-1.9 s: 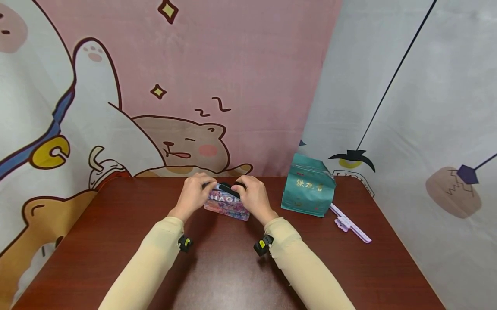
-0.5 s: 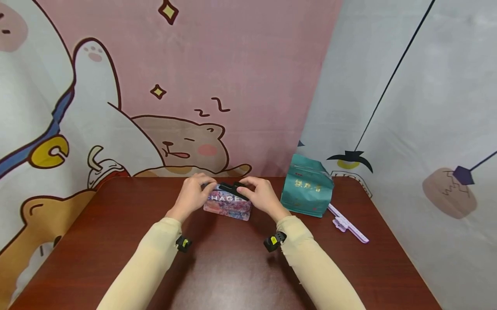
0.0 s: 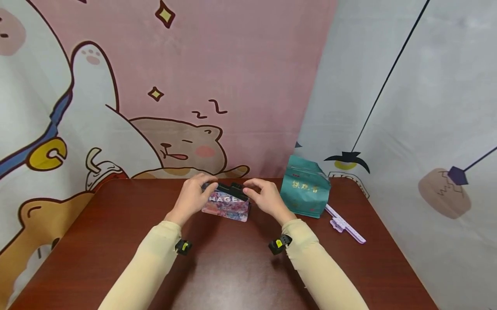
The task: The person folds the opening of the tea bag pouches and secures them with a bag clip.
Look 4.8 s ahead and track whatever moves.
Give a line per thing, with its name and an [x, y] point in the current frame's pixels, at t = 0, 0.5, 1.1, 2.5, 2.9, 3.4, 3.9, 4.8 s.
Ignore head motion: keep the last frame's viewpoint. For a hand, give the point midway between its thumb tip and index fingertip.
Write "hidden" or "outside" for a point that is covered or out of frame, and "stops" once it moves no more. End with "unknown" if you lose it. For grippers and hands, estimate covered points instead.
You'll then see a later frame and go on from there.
left hand: [223, 183] [230, 182] [238, 181] [274, 181] [283, 179] [295, 175] [309, 169] [320, 164]
right hand: [249, 188] [260, 190] [275, 196] [317, 197] [327, 193] [337, 188] [341, 182] [337, 177]

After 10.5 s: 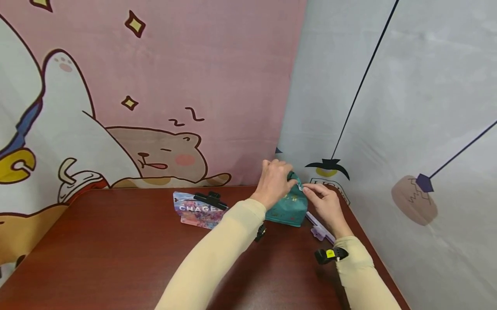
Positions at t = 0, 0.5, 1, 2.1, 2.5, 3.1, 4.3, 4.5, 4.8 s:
right hand: [309, 188] [305, 190] [312, 190] [320, 210] [319, 220] [320, 230] [331, 220] stops

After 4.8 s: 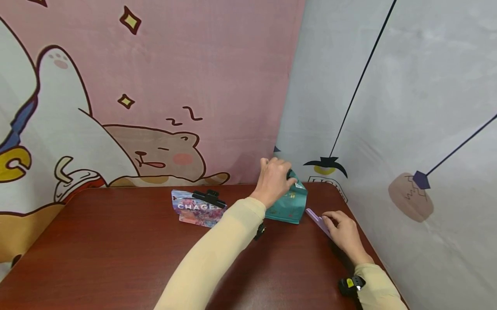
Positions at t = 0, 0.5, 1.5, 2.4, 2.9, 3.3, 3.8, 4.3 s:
purple bag clip: [322, 225] [323, 225] [323, 227] [327, 217] [326, 214] [327, 212] [325, 207] [323, 203]
right hand: [329, 218] [330, 220] [329, 224] [334, 211] [335, 208] [336, 206] [335, 201] [333, 198]

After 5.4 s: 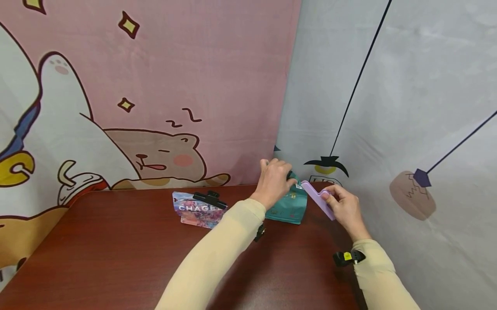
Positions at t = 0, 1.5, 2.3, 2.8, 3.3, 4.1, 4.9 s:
purple bag clip: [318, 199] [313, 194] [311, 193] [311, 195] [308, 191] [305, 189] [304, 186]
left hand: [299, 180] [298, 179] [296, 174] [297, 175] [297, 174] [293, 172] [293, 171]
right hand: [329, 195] [323, 191] [322, 189] [322, 190] [318, 186] [317, 184] [315, 181]

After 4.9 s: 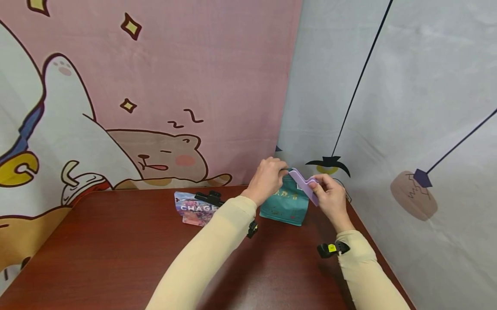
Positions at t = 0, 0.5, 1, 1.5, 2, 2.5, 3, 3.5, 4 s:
purple bag clip: [305, 187] [305, 186] [304, 186] [304, 185] [300, 182] stops
right hand: [316, 182] [316, 182] [316, 182] [315, 181] [312, 178] stops

